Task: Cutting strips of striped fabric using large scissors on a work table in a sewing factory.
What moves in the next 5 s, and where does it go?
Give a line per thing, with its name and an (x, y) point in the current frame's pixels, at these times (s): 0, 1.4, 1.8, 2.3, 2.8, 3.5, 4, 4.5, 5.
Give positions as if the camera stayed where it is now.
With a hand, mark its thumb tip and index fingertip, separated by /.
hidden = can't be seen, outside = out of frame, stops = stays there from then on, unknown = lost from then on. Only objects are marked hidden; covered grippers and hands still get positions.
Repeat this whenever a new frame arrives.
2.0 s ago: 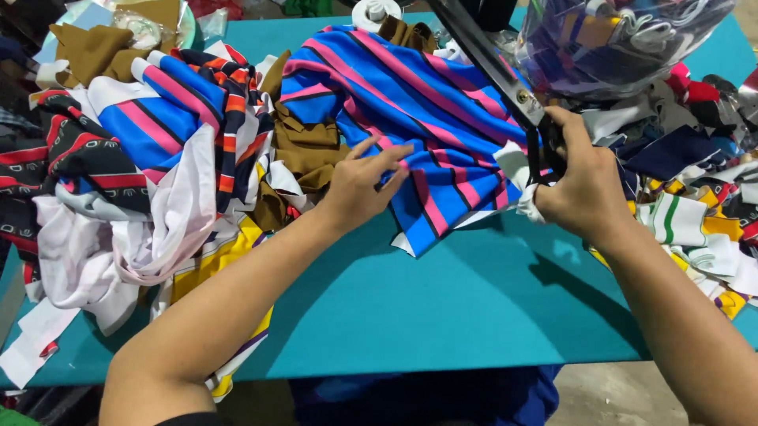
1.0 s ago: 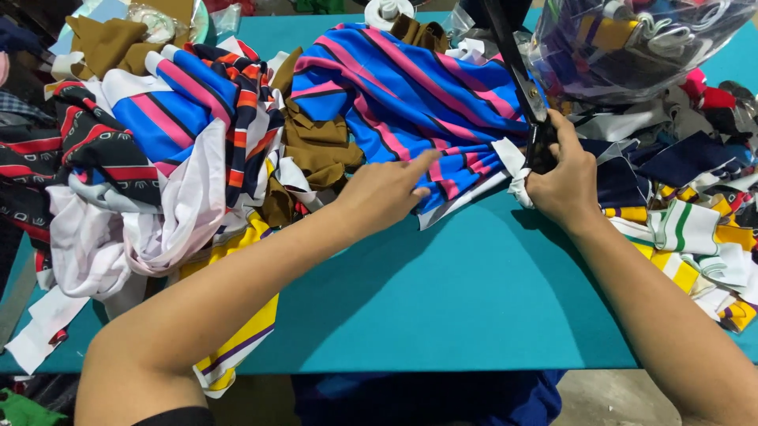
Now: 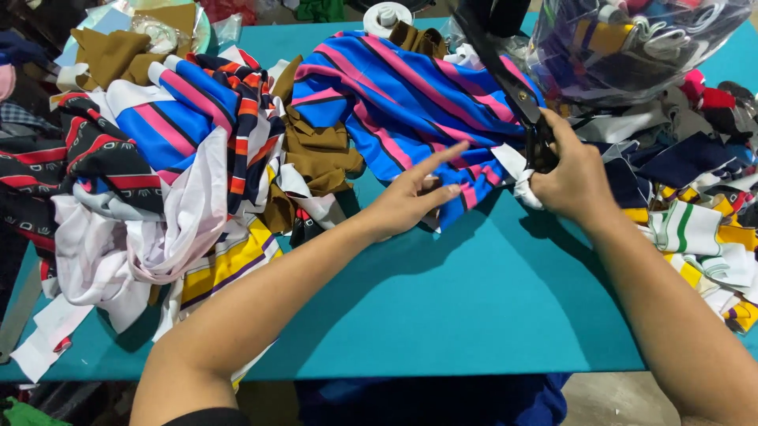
large black tailor's scissors: (525, 102) (533, 98) (517, 116) (523, 106) (538, 106) (544, 103) (539, 106) (551, 106) (558, 105)
blue fabric with pink and black stripes: (417, 112) (415, 114) (417, 111) (417, 107) (415, 108) (421, 116) (429, 123) (447, 125) (443, 130)
left hand: (454, 186)/(466, 148) (439, 178)/(464, 163) (422, 164)/(438, 136) (437, 186)/(459, 143) (440, 184)/(462, 164) (449, 176)/(456, 165) (392, 124)/(401, 84) (377, 62)/(375, 59) (433, 83)/(446, 73)
right hand: (526, 171)/(537, 111) (519, 160)/(545, 109) (526, 186)/(529, 131) (512, 169)/(538, 116) (505, 163)/(541, 113) (529, 161)/(554, 115) (527, 168)/(551, 116) (511, 154)/(556, 110) (518, 150)/(563, 107)

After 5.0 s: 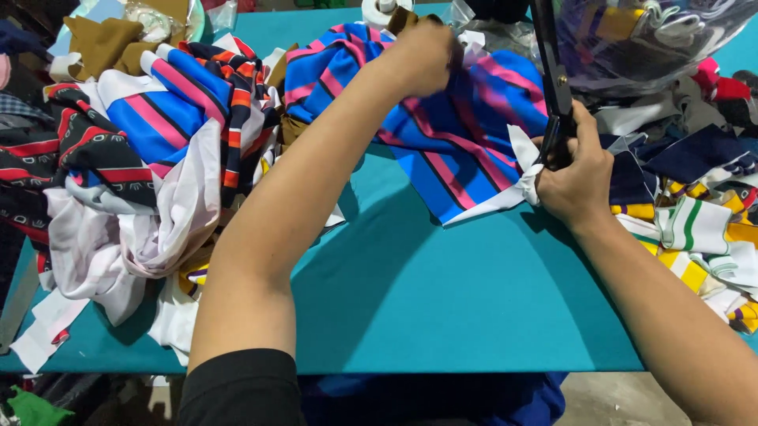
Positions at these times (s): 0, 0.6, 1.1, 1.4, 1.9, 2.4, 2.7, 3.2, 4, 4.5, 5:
large black tailor's scissors: (559, 92) (561, 91) (536, 97) (541, 96) (545, 90) (546, 95) (550, 92) (551, 93) (529, 85) (528, 109) (516, 117)
blue fabric with pink and black stripes: (441, 118) (423, 101) (410, 96) (413, 100) (414, 97) (418, 107) (419, 104) (421, 105) (412, 113) stops
left hand: (431, 70)/(444, 59) (444, 187)/(439, 180) (430, 171)/(436, 150) (448, 172)/(448, 166) (431, 180)/(458, 153) (452, 187)/(470, 172) (450, 185)/(471, 166) (452, 215)/(471, 184) (443, 209)/(434, 143) (456, 223)/(453, 161) (415, 166)/(400, 124)
right hand: (517, 140)/(564, 95) (515, 142)/(566, 93) (501, 158)/(542, 103) (508, 154)/(546, 102) (521, 153)/(555, 100) (513, 153)/(559, 102) (519, 152)/(562, 99) (515, 150)/(561, 102) (526, 152)/(550, 91) (502, 173)/(529, 111) (504, 179)/(527, 119)

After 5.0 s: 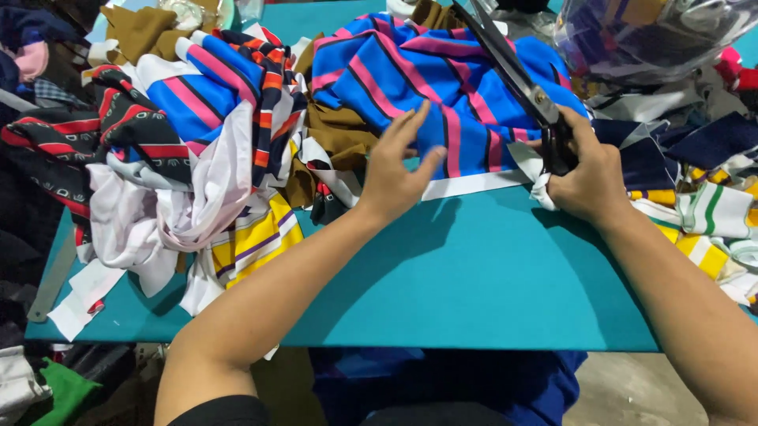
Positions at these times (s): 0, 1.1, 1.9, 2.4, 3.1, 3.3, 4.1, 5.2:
large black tailor's scissors: (541, 104) (575, 88) (580, 84) (573, 83) (569, 84) (571, 84) (569, 86) (499, 40)
blue fabric with pink and black stripes: (444, 95) (461, 106) (450, 96) (444, 94) (445, 100) (445, 99) (447, 99) (437, 98)
left hand: (443, 149)/(429, 109) (375, 29)/(374, 5) (448, 147)/(425, 124) (464, 175)/(484, 170) (459, 177)/(470, 139) (450, 165)/(456, 123) (464, 176)/(474, 167) (443, 158)/(457, 146)
right hand: (527, 165)/(553, 106) (544, 151)/(586, 92) (544, 139)/(588, 90) (542, 142)/(584, 89) (558, 152)/(588, 92) (548, 144)/(584, 90) (564, 152)/(588, 92) (546, 107)/(540, 37)

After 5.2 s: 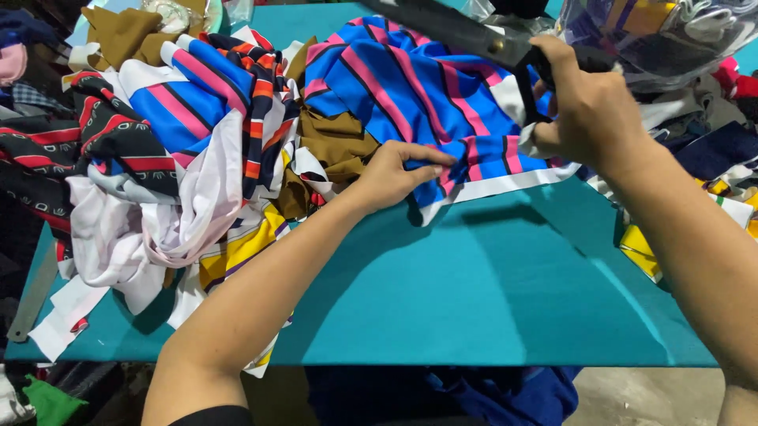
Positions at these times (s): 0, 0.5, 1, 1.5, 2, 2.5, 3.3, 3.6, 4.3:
large black tailor's scissors: (497, 47) (503, 135) (513, 130) (537, 100) (532, 105) (539, 101) (537, 120) (536, 151) (498, 226)
blue fabric with pink and black stripes: (434, 106) (437, 91) (440, 90) (437, 93) (436, 98) (434, 89) (431, 89) (435, 86) (440, 88)
left hand: (440, 169)/(455, 156) (424, 133)/(418, 83) (424, 148)/(443, 128) (442, 170)/(454, 142) (454, 196)/(474, 177) (443, 153)/(462, 140) (429, 146)/(451, 144) (430, 140)/(438, 109) (418, 130)/(413, 87)
right hand: (545, 115)/(540, 45) (512, 186)/(497, 164) (513, 186)/(496, 149) (505, 175)/(537, 111) (513, 182)/(542, 110) (513, 174)/(545, 107) (527, 166)/(523, 111) (571, 194)/(526, 212) (555, 267)/(494, 240)

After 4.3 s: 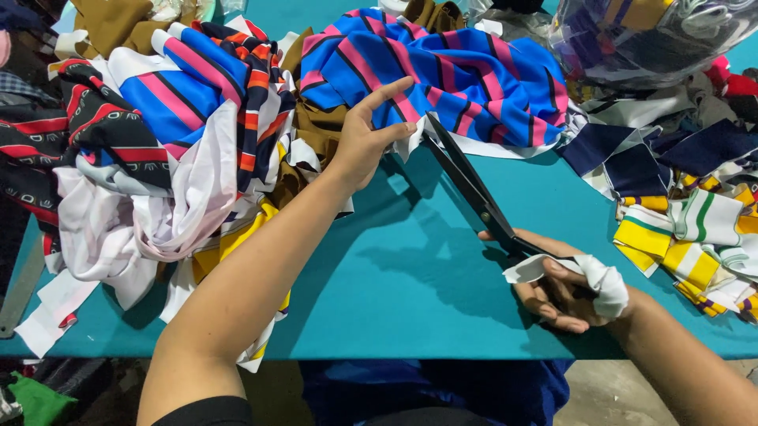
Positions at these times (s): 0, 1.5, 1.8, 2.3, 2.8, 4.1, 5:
large black tailor's scissors: (494, 221) (477, 220) stops
left hand: (416, 125)/(410, 81) (438, 144)/(418, 75) (442, 149)/(419, 77) (444, 150)/(420, 78) (445, 150)/(427, 78) (441, 147)/(421, 75) (444, 152)/(422, 75)
right hand: (550, 262)/(490, 235) (484, 278)/(466, 233) (484, 281)/(465, 238) (480, 278)/(461, 236) (488, 279)/(467, 240) stops

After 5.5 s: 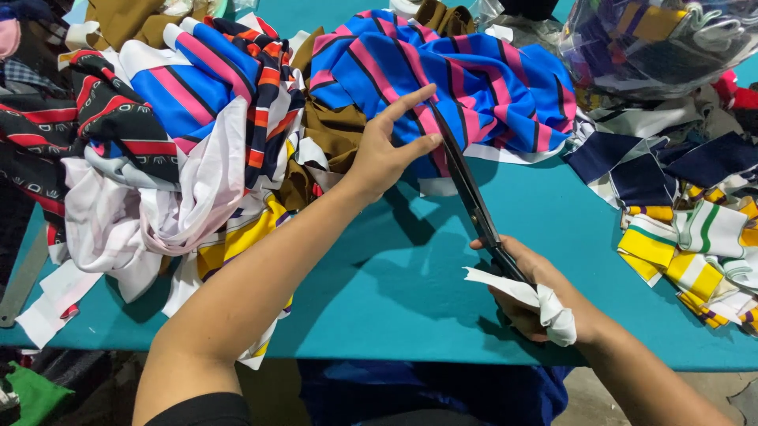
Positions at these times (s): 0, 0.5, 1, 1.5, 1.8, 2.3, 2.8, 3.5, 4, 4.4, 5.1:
large black tailor's scissors: (483, 225) (485, 224) (486, 225) (487, 223) (556, 231) (573, 112) (503, 99) (565, 107) (488, 116) (511, 101) (474, 126)
left hand: (447, 139)/(435, 81) (455, 161)/(433, 81) (454, 163)/(435, 87) (415, 116)/(420, 83) (395, 99)/(409, 88) (410, 132)/(422, 99) (413, 137)/(428, 93) (413, 146)/(442, 131) (440, 160)/(457, 114) (434, 162)/(469, 131) (412, 152)/(423, 129)
right hand: (488, 289)/(469, 248) (495, 289)/(472, 248) (492, 287)/(470, 246) (503, 295)/(487, 243) (549, 302)/(568, 249) (544, 202)/(570, 138) (513, 164)/(524, 100) (582, 188)/(598, 118) (505, 184)/(508, 121) (516, 172)/(526, 107) (510, 190)/(497, 125)

